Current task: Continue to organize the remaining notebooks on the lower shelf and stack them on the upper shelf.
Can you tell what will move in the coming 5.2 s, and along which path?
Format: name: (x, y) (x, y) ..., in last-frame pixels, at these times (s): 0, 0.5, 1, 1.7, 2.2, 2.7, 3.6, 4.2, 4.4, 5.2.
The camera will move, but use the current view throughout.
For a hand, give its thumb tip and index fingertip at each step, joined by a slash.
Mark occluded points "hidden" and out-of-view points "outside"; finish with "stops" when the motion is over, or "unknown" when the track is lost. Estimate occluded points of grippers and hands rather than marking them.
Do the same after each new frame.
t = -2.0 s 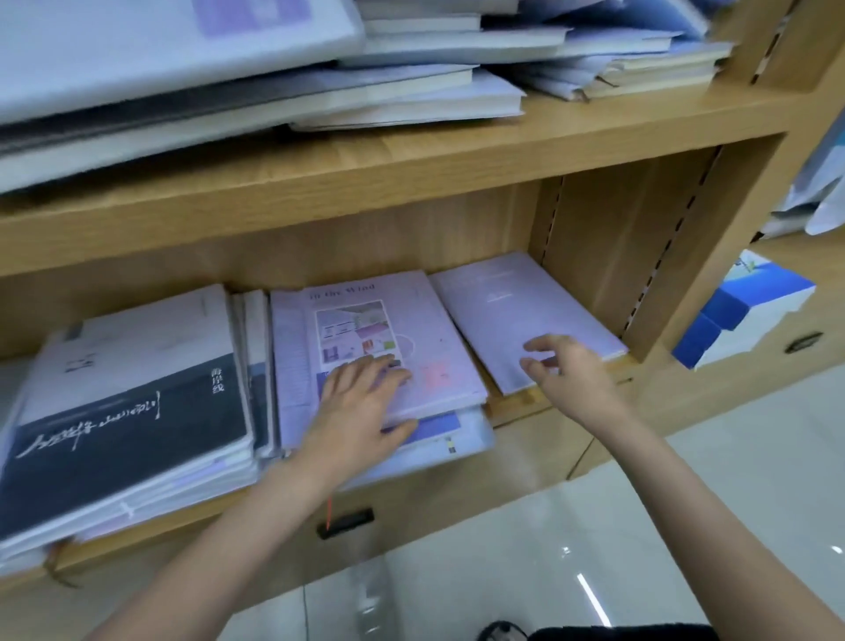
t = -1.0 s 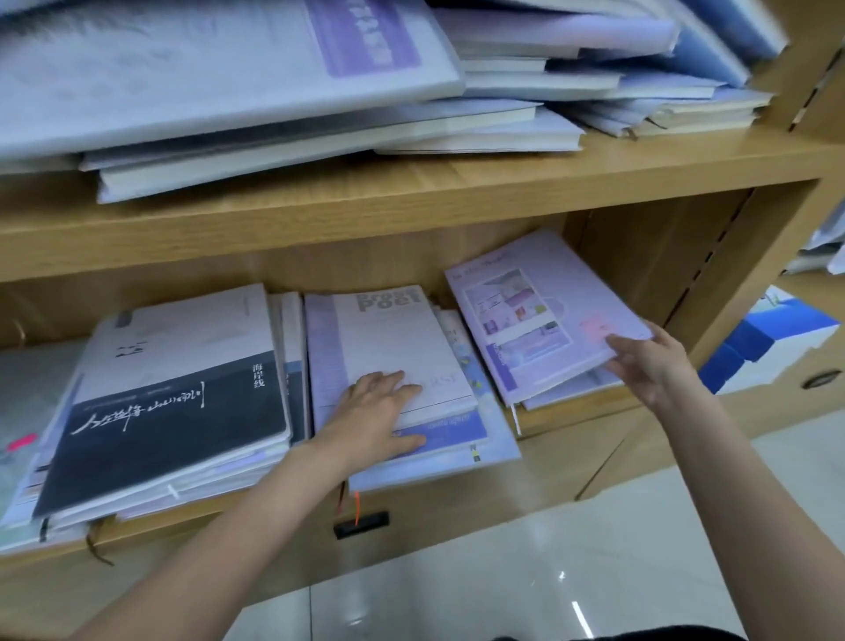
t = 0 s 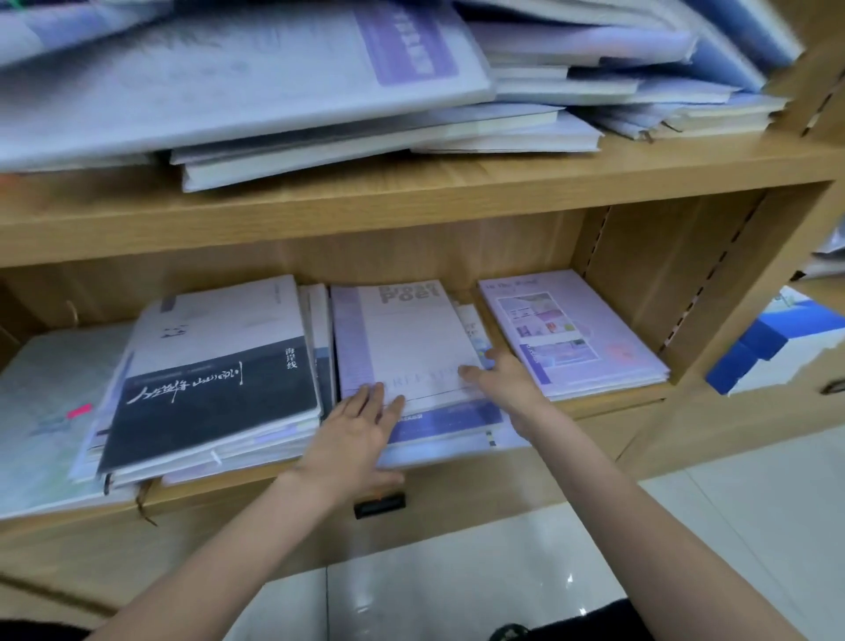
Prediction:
notebook stack with white and purple Prose Poet cover: (409, 357) (403, 352) (444, 379) (426, 361) (413, 339) (426, 306) stops
left hand: (411, 465)/(403, 381) (394, 506)/(375, 411) (410, 465)/(417, 390) (398, 445)/(396, 370) (385, 420)/(386, 358) (401, 395)/(417, 350) outside outside outside outside
right hand: (458, 365)/(479, 351) (438, 338)/(457, 335) (494, 410)/(508, 403) (471, 396)/(485, 390) (470, 335)/(483, 327) (501, 356)/(507, 334) outside outside outside outside

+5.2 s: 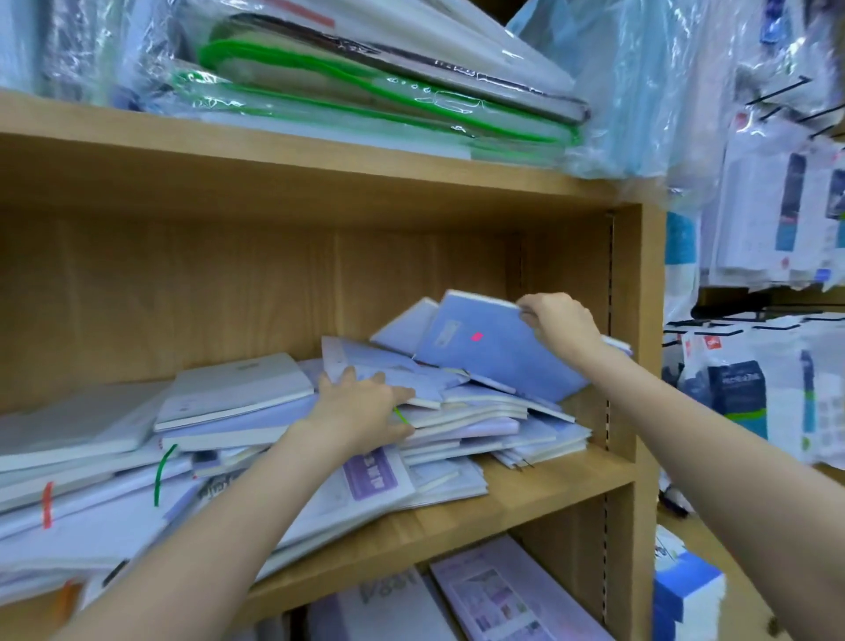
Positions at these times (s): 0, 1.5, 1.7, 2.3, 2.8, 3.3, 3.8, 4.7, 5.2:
pale notebook with lime ribbon and pink sticker: (383, 369) (383, 369) (383, 369) (383, 369) (383, 369) (383, 369) (434, 351) (404, 389) (404, 389)
blue Fantasy notebook with green landscape cover: (508, 346) outside outside (518, 610) (522, 617) stops
plain lavender notebook: (469, 430) (469, 430) (469, 430) (469, 430) (469, 430) (469, 430) (446, 399) (489, 449) (548, 370)
bunch of Country notebooks with yellow field cover: (459, 412) (459, 412) (459, 412) (459, 412) (459, 412) (459, 412) (450, 366) (463, 413) (448, 429)
left hand: (411, 423)/(413, 387) outside outside outside (502, 559)/(528, 533) (423, 442)/(440, 406) (418, 362)/(444, 339) (422, 426)/(429, 388) (399, 412)/(412, 392)
right hand: (526, 311)/(520, 310) outside outside outside/(539, 640) (595, 519)/(600, 491) (508, 441)/(505, 417) (525, 389)/(519, 381) (569, 466)/(542, 443) (641, 390)/(632, 369)

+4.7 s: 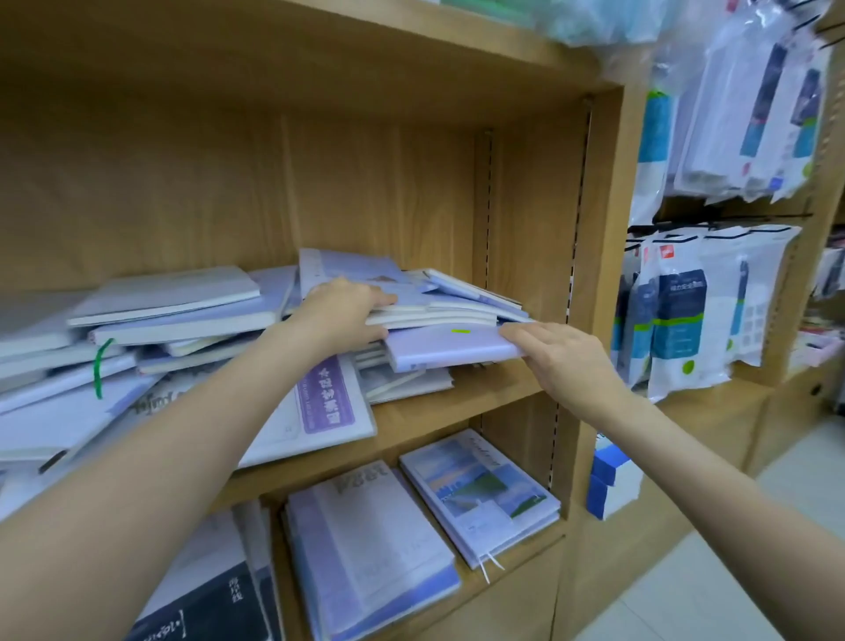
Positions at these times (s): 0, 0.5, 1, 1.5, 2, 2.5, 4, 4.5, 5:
plain lavender notebook: (456, 345) (517, 261) (446, 285) (464, 287) stops
white calligraphy notebook with purple band: (277, 420) (277, 420) (277, 420) (277, 420) (199, 406) (175, 444) (398, 559) (379, 561) (360, 537)
bunch of Country notebooks with yellow field cover: (429, 315) (412, 330) stops
left hand: (388, 326)/(394, 289) (364, 309)/(377, 291) (356, 312)/(371, 293) (227, 380)/(242, 289) (139, 350)/(255, 337) (122, 347)/(255, 336) (338, 610)/(339, 564) outside/(322, 584) (327, 631)/(334, 579)
right hand: (530, 359)/(506, 338) (606, 279)/(600, 258) (492, 297)/(481, 283) (354, 409)/(368, 364) (309, 380)/(306, 367) (277, 431)/(288, 408) (439, 614)/(447, 583) (455, 592)/(461, 567) (443, 565)/(448, 547)

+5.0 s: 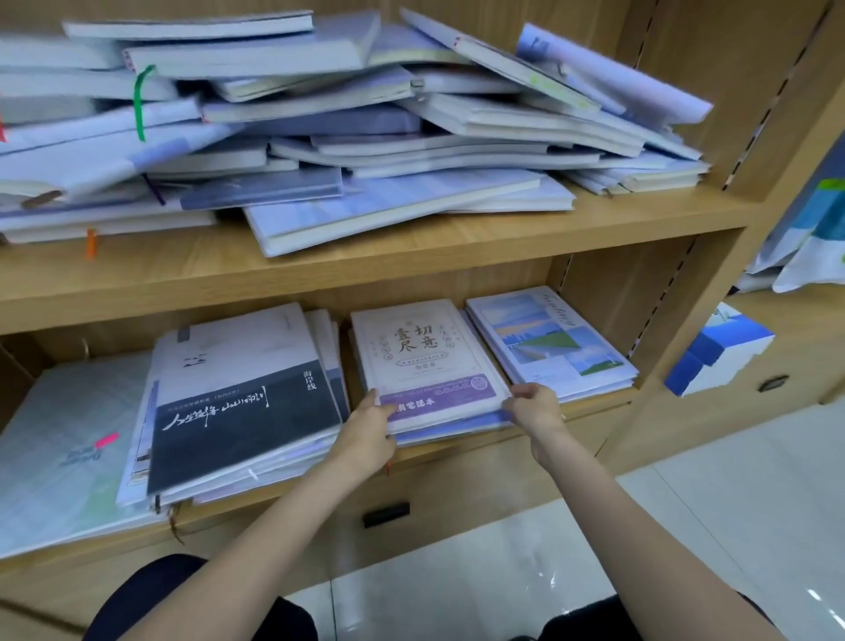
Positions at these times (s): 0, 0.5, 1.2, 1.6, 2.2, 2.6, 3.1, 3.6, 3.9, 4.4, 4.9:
bunch of Country notebooks with yellow field cover: (522, 122) (522, 122) (489, 121) (509, 125) (530, 128) (600, 53) (670, 168) (753, 176) (764, 286) (618, 463) (546, 338)
left hand: (390, 429)/(399, 391) (383, 182)/(432, 115) (376, 105)/(473, 80) (385, 71)/(483, 45) (418, 129)/(484, 61) (406, 122)/(481, 46) (529, 118)/(518, 46) (620, 138)/(613, 85) (619, 276)/(611, 192) (536, 460)/(514, 382) (524, 380)/(511, 348)
right hand: (505, 402)/(510, 388) (540, 186)/(556, 140) (518, 120)/(501, 119) (590, 154)/(568, 109) (573, 105)/(582, 113) outside (822, 160)/(739, 173) outside outside (685, 495)/(665, 432) (580, 353)/(582, 335)

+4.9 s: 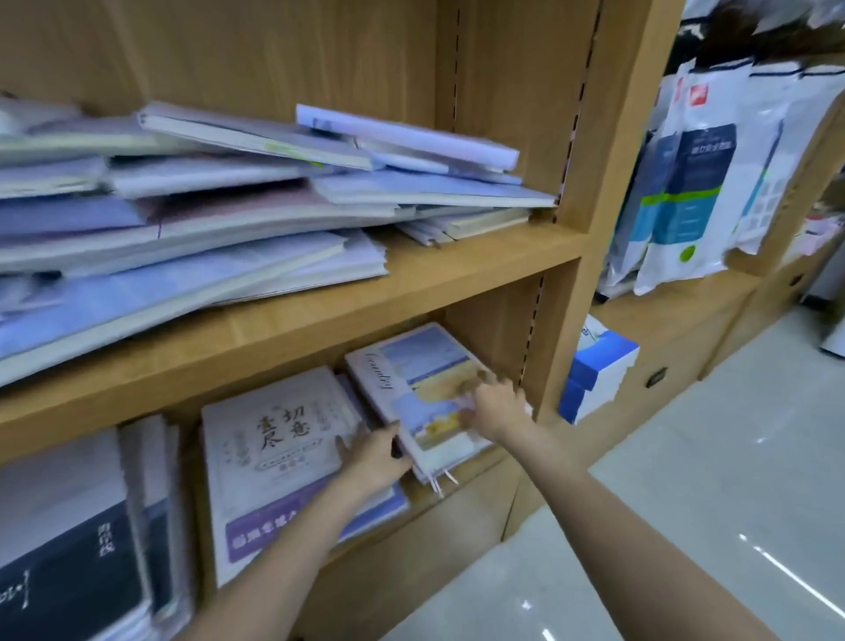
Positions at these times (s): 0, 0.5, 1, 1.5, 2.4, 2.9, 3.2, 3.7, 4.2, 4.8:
pale notebook with lime ribbon and pink sticker: (257, 136) (257, 136) (257, 136) outside (434, 103) stops
bunch of Country notebooks with yellow field cover: (429, 393) (392, 419) stops
light blue notebook with Ferris wheel cover: (429, 189) (429, 189) (429, 189) (429, 189) (429, 189) (433, 174) (435, 165) (430, 173) (442, 43) (605, 474)
dusty red notebook with white label: (271, 211) (271, 211) (271, 211) (271, 211) (271, 211) (178, 118) (241, 177) stops
thin pale lilac notebook: (211, 173) (211, 173) (211, 173) (211, 173) (235, 107) (200, 67) (243, 133) hidden hidden (233, 162)
left hand: (410, 450)/(394, 412) (353, 468)/(394, 409) (64, 239)/(91, 185) (1, 189)/(55, 186) (135, 79)/(91, 87) (125, 72)/(54, 94) (165, 160)/(163, 140) (290, 215)/(338, 137) (289, 199)/(307, 123) (442, 519)/(433, 425)
right hand: (465, 404)/(466, 380) (498, 349)/(515, 298) (274, 163)/(286, 115) outside (335, 229)/(333, 181) (326, 103)/(322, 82) (375, 214)/(378, 176) (413, 159)/(457, 175) (500, 24)/(525, 13) (764, 588)/(628, 428)

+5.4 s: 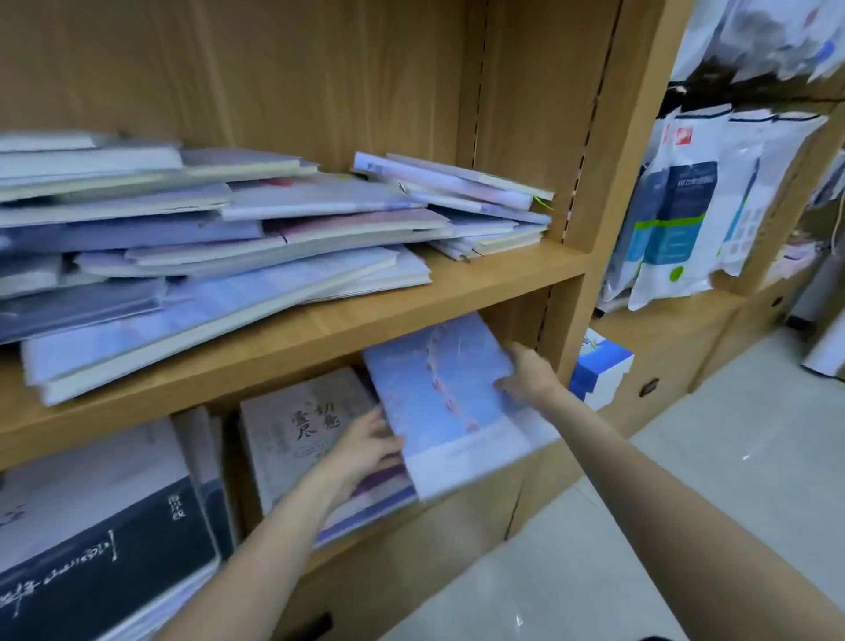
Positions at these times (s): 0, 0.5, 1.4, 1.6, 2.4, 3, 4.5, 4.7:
light blue notebook with Ferris wheel cover: (456, 400) (451, 385) (437, 397) stops
dusty red notebook with white label: (350, 226) (350, 226) (324, 197) (302, 171) (273, 179) (289, 182) (520, 576) (444, 500)
thin pale lilac notebook: (317, 197) (317, 197) (317, 197) (326, 164) (308, 166) (314, 192) stops
left hand: (409, 445)/(410, 407) (418, 418)/(426, 382) (275, 227)/(286, 195) (272, 172)/(307, 140) (241, 198)/(303, 177) (232, 199)/(298, 184) (428, 562)/(422, 449) (380, 503)/(379, 430)
right hand: (497, 379)/(498, 343) (489, 405)/(494, 370) (412, 193)/(418, 209) (401, 161)/(401, 182) (360, 162)/(376, 176) (399, 187)/(431, 170) (576, 508)/(566, 493) (493, 451)/(489, 442)

